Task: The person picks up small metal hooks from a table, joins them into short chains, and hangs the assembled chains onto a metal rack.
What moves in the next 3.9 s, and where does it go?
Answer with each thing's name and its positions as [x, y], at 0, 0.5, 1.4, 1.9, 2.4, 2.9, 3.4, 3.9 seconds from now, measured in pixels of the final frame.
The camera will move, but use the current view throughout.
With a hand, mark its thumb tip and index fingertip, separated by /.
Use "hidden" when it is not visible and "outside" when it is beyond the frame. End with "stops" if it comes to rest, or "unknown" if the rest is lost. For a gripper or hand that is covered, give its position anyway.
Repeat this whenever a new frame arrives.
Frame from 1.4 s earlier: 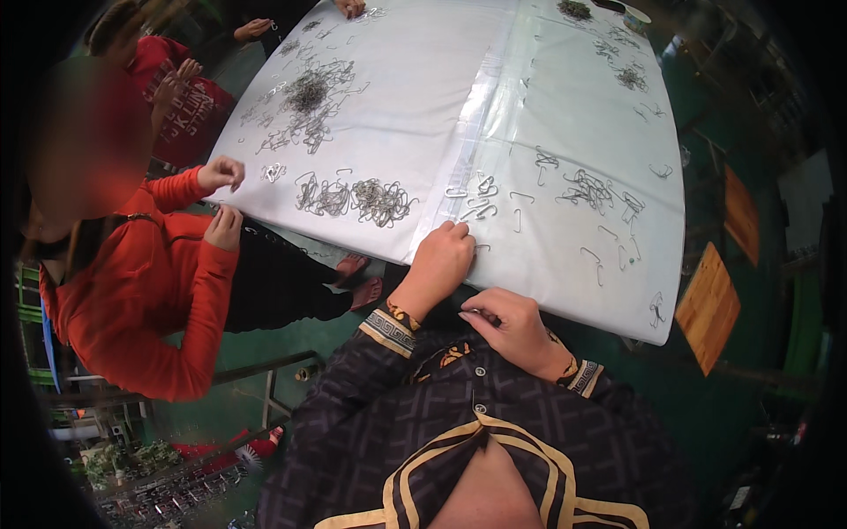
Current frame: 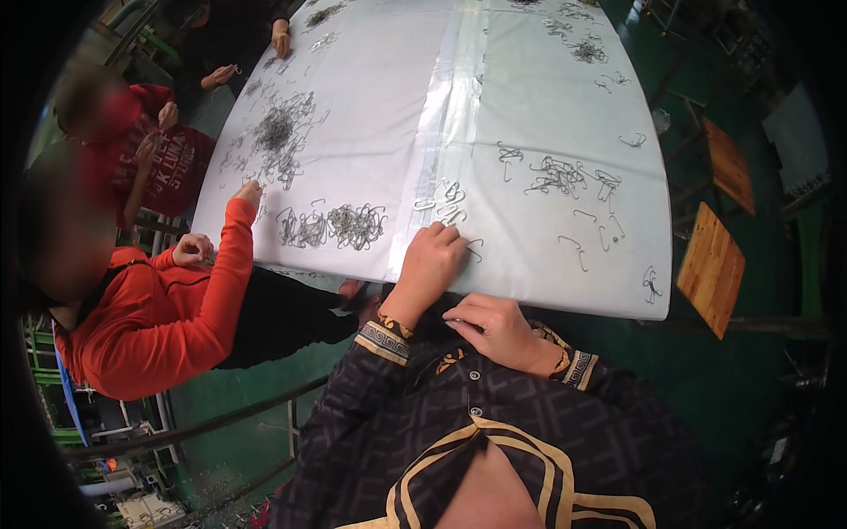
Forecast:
chain of linked metal hooks: [451, 320] [460, 312] [452, 305] [434, 301] [435, 305] [435, 307] [433, 310] hidden
loose bunch of thin wire hooks: [559, 175] [559, 175] [559, 175] [559, 175] [540, 166] [491, 196] [501, 196] [501, 196]
left hand: [461, 256]/[464, 247] [463, 252]/[458, 248] [440, 302]/[440, 298] [420, 302]/[419, 300] [421, 303]/[420, 301] [423, 308]/[420, 305] [420, 310]/[419, 307] [440, 307]/[437, 301]
right hand: [454, 325]/[450, 317] [458, 314]/[456, 307] [452, 316]/[451, 301] [612, 214]/[641, 200] [514, 190]/[542, 160] [498, 173]/[509, 148] [567, 206]/[569, 185] [572, 182]/[587, 157]

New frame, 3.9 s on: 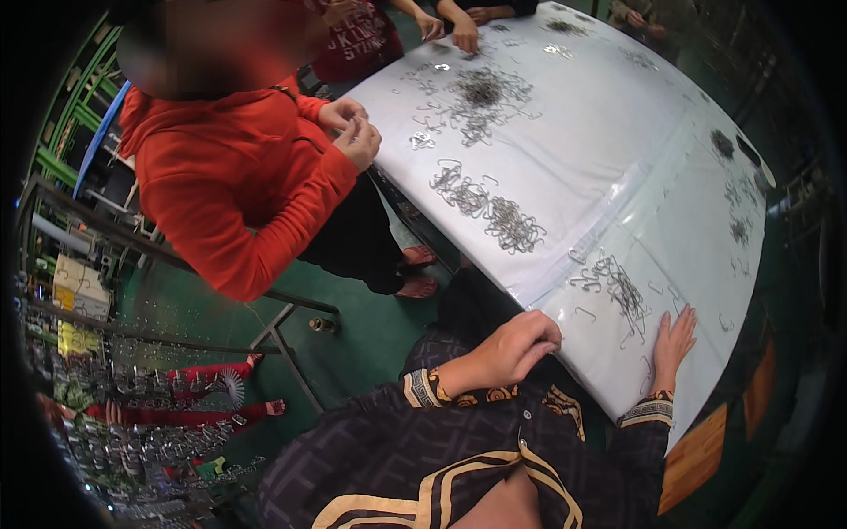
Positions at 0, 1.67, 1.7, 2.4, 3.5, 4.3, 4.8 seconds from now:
small metal hook: [585, 313] [585, 313] [585, 313] [585, 313] [585, 313] [566, 309] hidden
left hand: [547, 346]/[550, 341] [539, 342]/[542, 338] [537, 341]/[540, 337] [531, 346]/[534, 344] [540, 317]/[544, 311] [558, 302]/[555, 300] [542, 327]/[542, 324]
right hand: [665, 316]/[686, 306] [677, 385]/[682, 378] [675, 384]/[680, 377] [592, 295]/[595, 284] [559, 351]/[563, 344] [552, 351]/[555, 346] [551, 347]/[551, 341]

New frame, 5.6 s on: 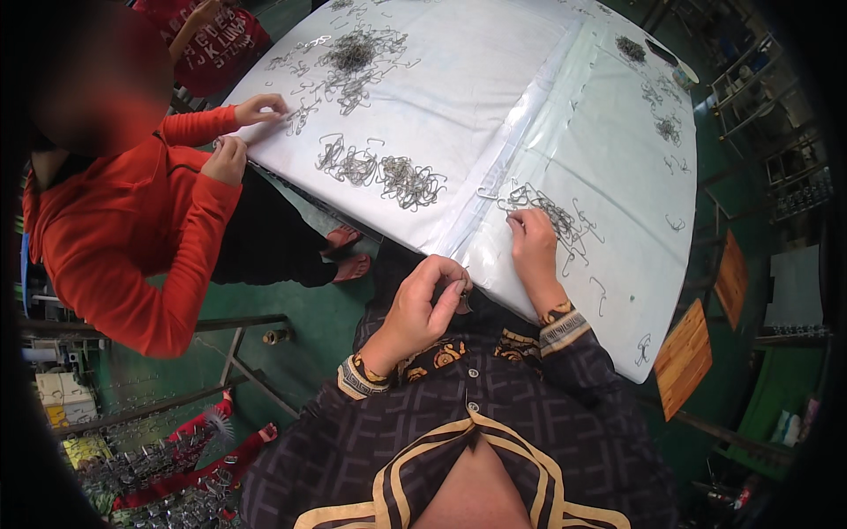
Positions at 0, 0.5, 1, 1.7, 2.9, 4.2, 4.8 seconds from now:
chain of linked metal hooks: [466, 291] [494, 277] [490, 305] [475, 304] [480, 287] [472, 296] [475, 294]
loose bunch of thin wire hooks: [553, 214] [553, 214] [553, 214] [516, 247] [521, 242] stops
flat silver hook: [508, 209] [498, 272] hidden hidden hidden hidden hidden
left hand: [458, 284]/[458, 280] [483, 294]/[481, 285] [508, 233]/[520, 208] [479, 224]/[486, 217] [471, 275]/[468, 274] [464, 287]/[463, 284] [472, 282]/[469, 275]
right hand: [510, 222]/[511, 220] [505, 281]/[504, 273] [500, 309]/[503, 300] [483, 312]/[487, 302] [487, 296]/[489, 286] [509, 215]/[507, 216] [505, 236]/[509, 236]

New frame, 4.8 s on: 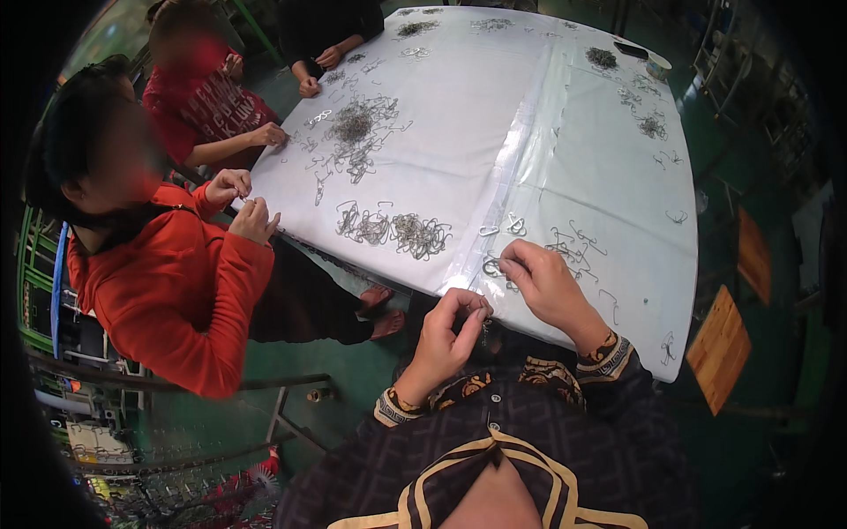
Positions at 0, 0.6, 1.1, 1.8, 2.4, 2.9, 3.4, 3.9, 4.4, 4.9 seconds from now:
chain of linked metal hooks: [486, 321] [500, 322] [490, 333] hidden hidden hidden hidden hidden [479, 353] [482, 353]
left hand: [481, 312]/[478, 306] [491, 336]/[492, 318] [470, 339]/[474, 322] [314, 438]/[420, 426] [318, 515]/[450, 475] [299, 464]/[462, 453] [281, 347]/[456, 437] [281, 324]/[451, 403] [437, 200]/[456, 239] [495, 260]/[498, 254]
right hand: [503, 266]/[508, 265] [485, 321]/[501, 316] [473, 340]/[488, 334] [479, 356]/[489, 343] [478, 379]/[491, 365] [482, 377]/[492, 364] [480, 373]/[487, 358] [476, 367]/[484, 353] stops

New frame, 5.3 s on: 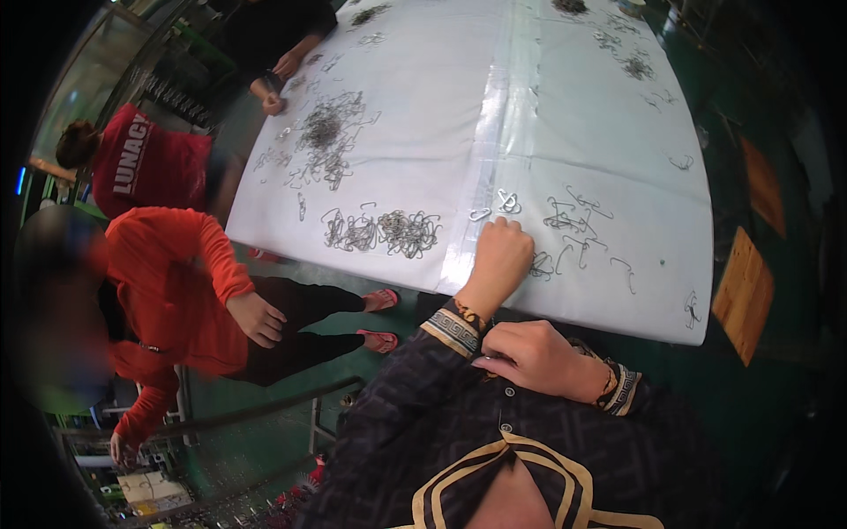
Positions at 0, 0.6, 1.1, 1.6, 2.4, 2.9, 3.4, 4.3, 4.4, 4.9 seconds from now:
chain of linked metal hooks: [491, 353] [495, 352] [493, 350] hidden hidden [489, 323] [484, 319] [484, 310] stops
left hand: [518, 247]/[515, 248] [426, 229]/[421, 228] [329, 229]/[324, 231] [410, 221]/[407, 217] [493, 252]/[493, 247] [486, 254]/[483, 253] [462, 259]/[459, 257] [474, 308]/[472, 303] stops
right hand: [479, 366]/[495, 352] [485, 359]/[503, 350] [481, 356]/[500, 347] [480, 353]/[496, 342] [481, 347]/[496, 335] [476, 332]/[492, 322] [477, 325]/[489, 315] [482, 320]/[492, 312] [481, 318]/[492, 309] [503, 224]/[499, 207]

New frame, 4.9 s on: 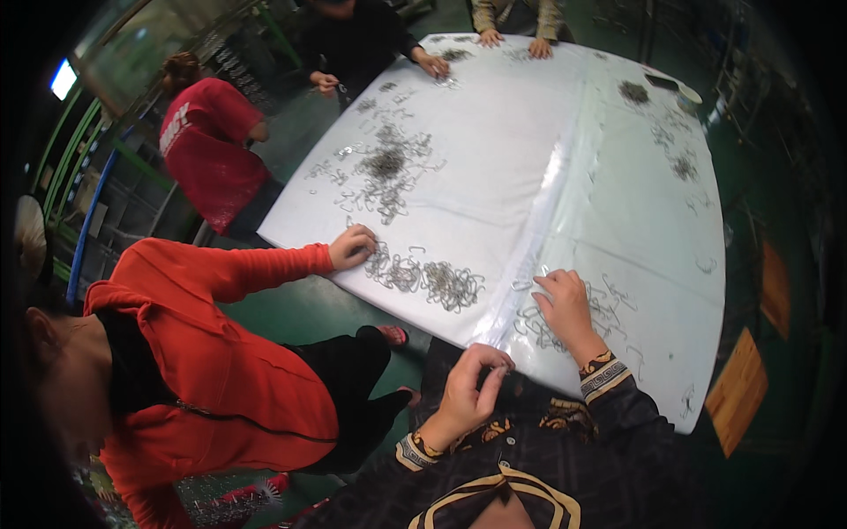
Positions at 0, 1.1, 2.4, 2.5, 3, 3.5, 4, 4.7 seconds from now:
chain of linked metal hooks: [508, 370] [508, 372] hidden hidden [519, 379] [518, 385] [516, 392] [513, 404]
left hand: [497, 368]/[499, 365] [500, 370]/[500, 367] [515, 391]/[517, 383] [514, 389]/[516, 381] [512, 389]/[513, 380] [510, 392]/[508, 384] [507, 400]/[505, 392] [571, 310]/[568, 302]
right hand: [537, 297]/[537, 282] [535, 289]/[532, 289] [519, 384]/[532, 380] [517, 381]/[528, 377] [517, 383]/[524, 376] [517, 388]/[521, 380] [514, 400]/[524, 390] [511, 409]/[517, 401]

